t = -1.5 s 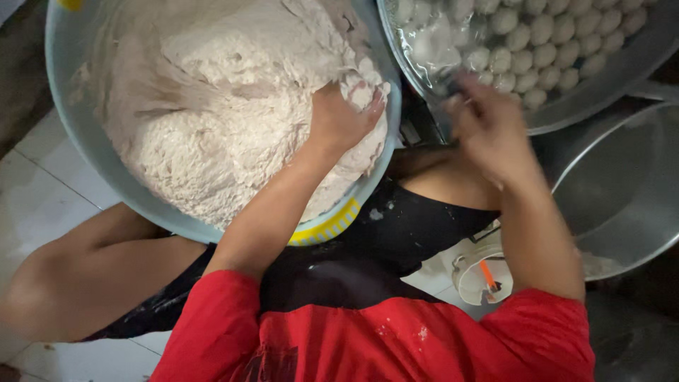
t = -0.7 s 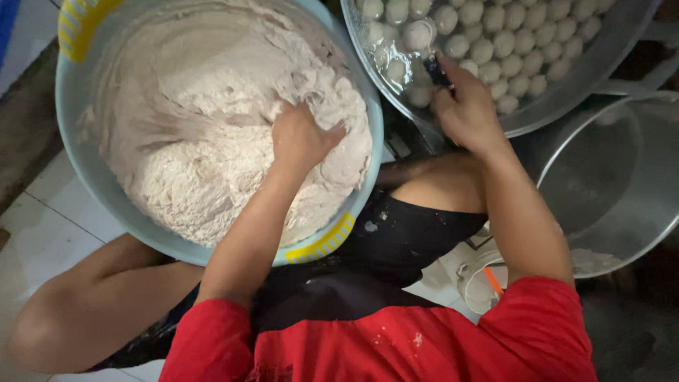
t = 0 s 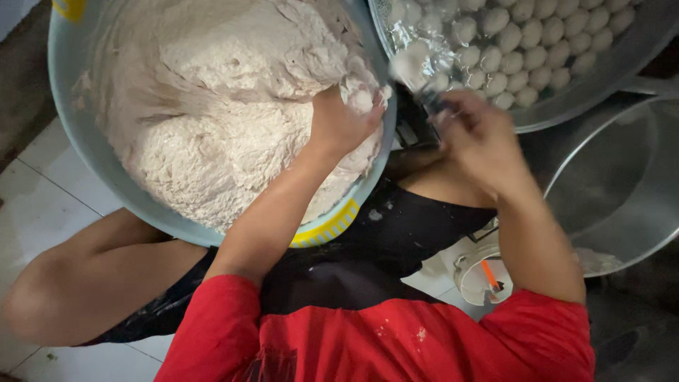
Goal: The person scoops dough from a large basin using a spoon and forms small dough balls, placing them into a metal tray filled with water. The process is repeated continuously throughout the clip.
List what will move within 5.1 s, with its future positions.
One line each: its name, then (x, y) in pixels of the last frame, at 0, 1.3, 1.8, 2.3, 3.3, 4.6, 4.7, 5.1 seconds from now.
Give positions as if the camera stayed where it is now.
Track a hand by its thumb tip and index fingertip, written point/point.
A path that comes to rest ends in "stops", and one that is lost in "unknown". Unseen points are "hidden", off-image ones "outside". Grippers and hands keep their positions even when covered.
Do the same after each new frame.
metal spoon with black handle: (421, 91) (389, 118) (474, 54) (384, 124) (485, 32) (448, 74) (461, 62) (406, 108)
left hand: (380, 100)/(364, 83) (380, 110)/(369, 95) (381, 104)/(368, 87) (373, 113)/(364, 98) (359, 173)/(335, 142) (384, 104)/(356, 90) (388, 103)/(360, 89) (384, 102)/(366, 81)
right hand: (440, 118)/(435, 101) (414, 146)/(400, 118) (480, 85)/(487, 53) (407, 154)/(396, 123) (492, 72)/(494, 42) (457, 104)/(458, 72) (473, 88)/(481, 56) (423, 137)/(423, 103)

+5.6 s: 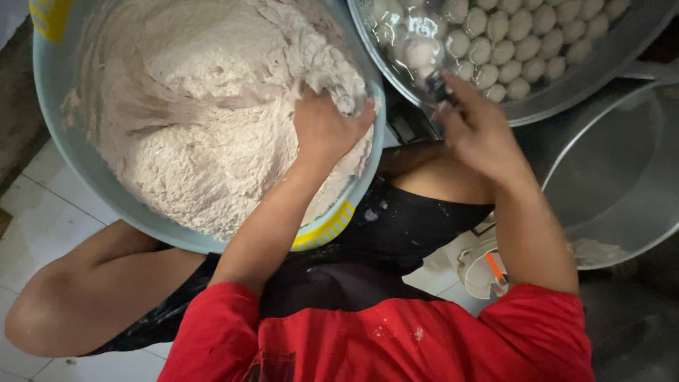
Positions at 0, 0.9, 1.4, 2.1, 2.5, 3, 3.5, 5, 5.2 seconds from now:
metal spoon with black handle: (433, 77) (381, 121) (453, 25) (388, 113) (418, 101) (396, 111) (418, 94) (481, 44) (487, 51)
left hand: (370, 106)/(338, 94) (364, 116)/(342, 99) (352, 121)/(328, 104) (373, 109)/(358, 94) (370, 111)/(339, 101) (370, 107)/(351, 89) (370, 110)/(345, 96) (365, 131)/(342, 118) (370, 116)/(358, 100)
right hand: (446, 111)/(444, 78) (404, 145)/(390, 119) (457, 58)/(472, 21) (406, 140)/(405, 109) (435, 124)/(434, 97) (420, 135)/(419, 102) (434, 122)/(428, 92) (482, 72)/(495, 38) (484, 86)/(492, 57)

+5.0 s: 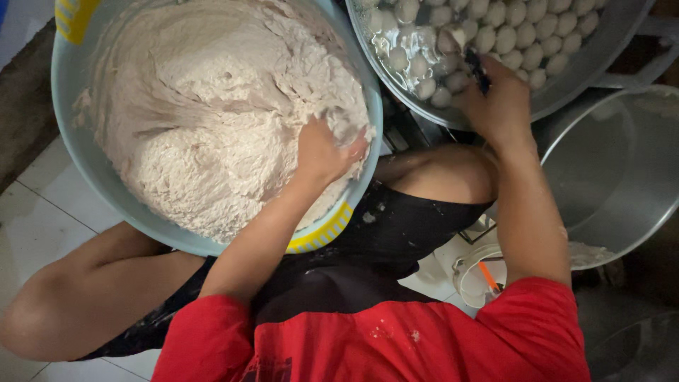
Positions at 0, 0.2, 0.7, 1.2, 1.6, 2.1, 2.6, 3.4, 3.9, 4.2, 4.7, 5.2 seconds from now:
metal spoon with black handle: (469, 55) (474, 60) (382, 133) (455, 76) (381, 132) (457, 74) (379, 134) (472, 52) (393, 120) (384, 134) (462, 83) (388, 131)
left hand: (363, 135)/(341, 123) (368, 119)/(357, 105) (371, 125)/(359, 116) (371, 117)/(357, 103) (372, 126)/(361, 110) (372, 120)/(352, 104) (370, 127)/(360, 116) (368, 122)/(345, 108) (378, 118)/(361, 98) (372, 133)/(360, 112) (373, 110)/(359, 101) (372, 129)/(357, 116)
right hand: (471, 80)/(481, 50) (472, 92)/(479, 66) (401, 157)/(391, 135) (462, 106)/(466, 78) (401, 156)/(394, 126) (470, 100)/(476, 69) (398, 155)/(392, 130) (478, 82)/(492, 55) (410, 143)/(412, 115) (407, 156)/(396, 134) (465, 105)/(468, 78) (408, 153)/(397, 128)

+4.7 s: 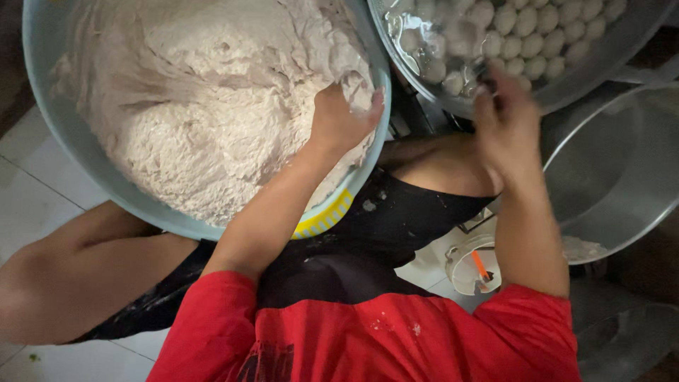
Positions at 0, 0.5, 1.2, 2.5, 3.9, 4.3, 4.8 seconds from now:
metal spoon with black handle: (477, 70) (395, 119) (391, 117) (496, 63) (390, 126) (450, 84) (402, 112)
left hand: (380, 95)/(365, 84) (378, 115)/(362, 100) (377, 110)/(368, 94) (256, 109)/(209, 109) (375, 114)/(369, 107) (376, 111)/(340, 101) (383, 107)/(367, 91)
right hand: (479, 94)/(484, 64) (415, 143)/(404, 115) (406, 147)/(405, 115) (495, 89)/(509, 63) (405, 150)/(403, 115) (456, 110)/(464, 76) (417, 139)/(415, 104)

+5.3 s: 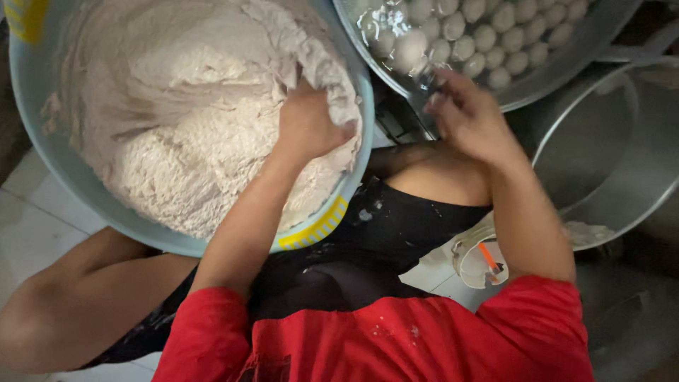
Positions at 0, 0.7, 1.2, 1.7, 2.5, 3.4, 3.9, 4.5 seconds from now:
metal spoon with black handle: (423, 73) (403, 103) (410, 95) (398, 102) (455, 41) (402, 98) (401, 101) (427, 62)
left hand: (353, 123)/(331, 104) (369, 100)/(353, 85) (363, 111)/(333, 97) (363, 99)/(339, 74) (362, 113)/(341, 96) (367, 113)/(337, 98) (364, 105)/(347, 90) (345, 124)/(324, 108)
right hand: (437, 102)/(434, 71) (422, 125)/(418, 103) (434, 117)/(425, 98) (418, 127)/(415, 100) (462, 67)/(476, 35) (420, 127)/(412, 96) (419, 133)/(414, 99) (439, 95)/(436, 66)

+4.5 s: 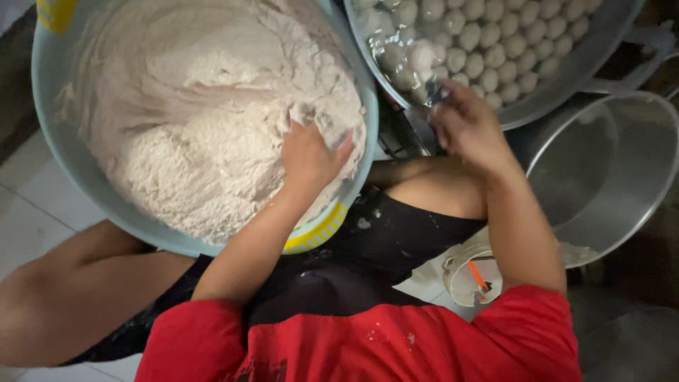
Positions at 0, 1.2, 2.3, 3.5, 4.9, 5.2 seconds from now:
metal spoon with black handle: (431, 83) (384, 129) (434, 85) (437, 67) (408, 19) (423, 4)
left hand: (352, 135)/(332, 118) (364, 130)/(348, 123) (373, 121)/(342, 120) (362, 123)/(342, 113) (300, 122)/(279, 109) (357, 100)/(346, 86)
right hand: (441, 113)/(439, 87) (404, 148)/(391, 131) (441, 117)/(434, 92) (440, 98)/(448, 63) (414, 48)/(423, 18) (426, 33)/(438, 3)

